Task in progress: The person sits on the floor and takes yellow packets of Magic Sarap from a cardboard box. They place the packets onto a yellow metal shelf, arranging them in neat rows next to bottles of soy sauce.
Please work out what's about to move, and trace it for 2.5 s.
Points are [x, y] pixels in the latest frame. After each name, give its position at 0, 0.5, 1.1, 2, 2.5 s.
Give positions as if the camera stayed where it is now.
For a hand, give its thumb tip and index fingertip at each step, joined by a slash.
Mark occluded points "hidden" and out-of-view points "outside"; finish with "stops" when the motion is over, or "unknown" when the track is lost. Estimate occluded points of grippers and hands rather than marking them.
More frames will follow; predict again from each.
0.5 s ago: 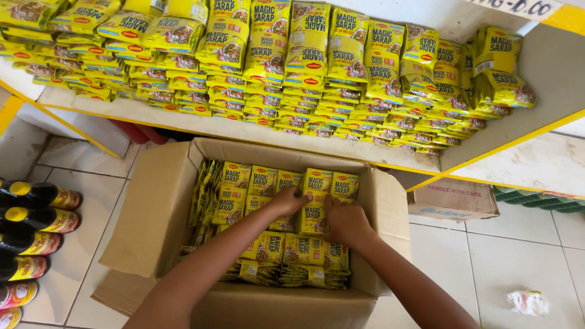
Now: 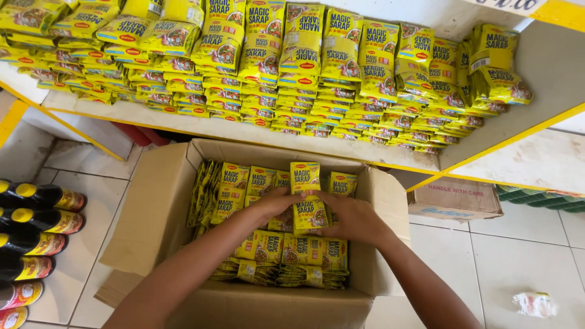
bundle of yellow Magic Sarap packets: [308, 197] [332, 162] [458, 71] [469, 66] [482, 68]
left hand: [305, 195]/[304, 200] [328, 173]/[327, 163] [450, 80]/[438, 40] [461, 62]/[477, 32] [474, 72]/[487, 48]
right hand: [318, 236]/[316, 189] [352, 209]/[360, 163] [447, 152]/[486, 132] [469, 145]/[500, 118] [464, 148]/[496, 121]

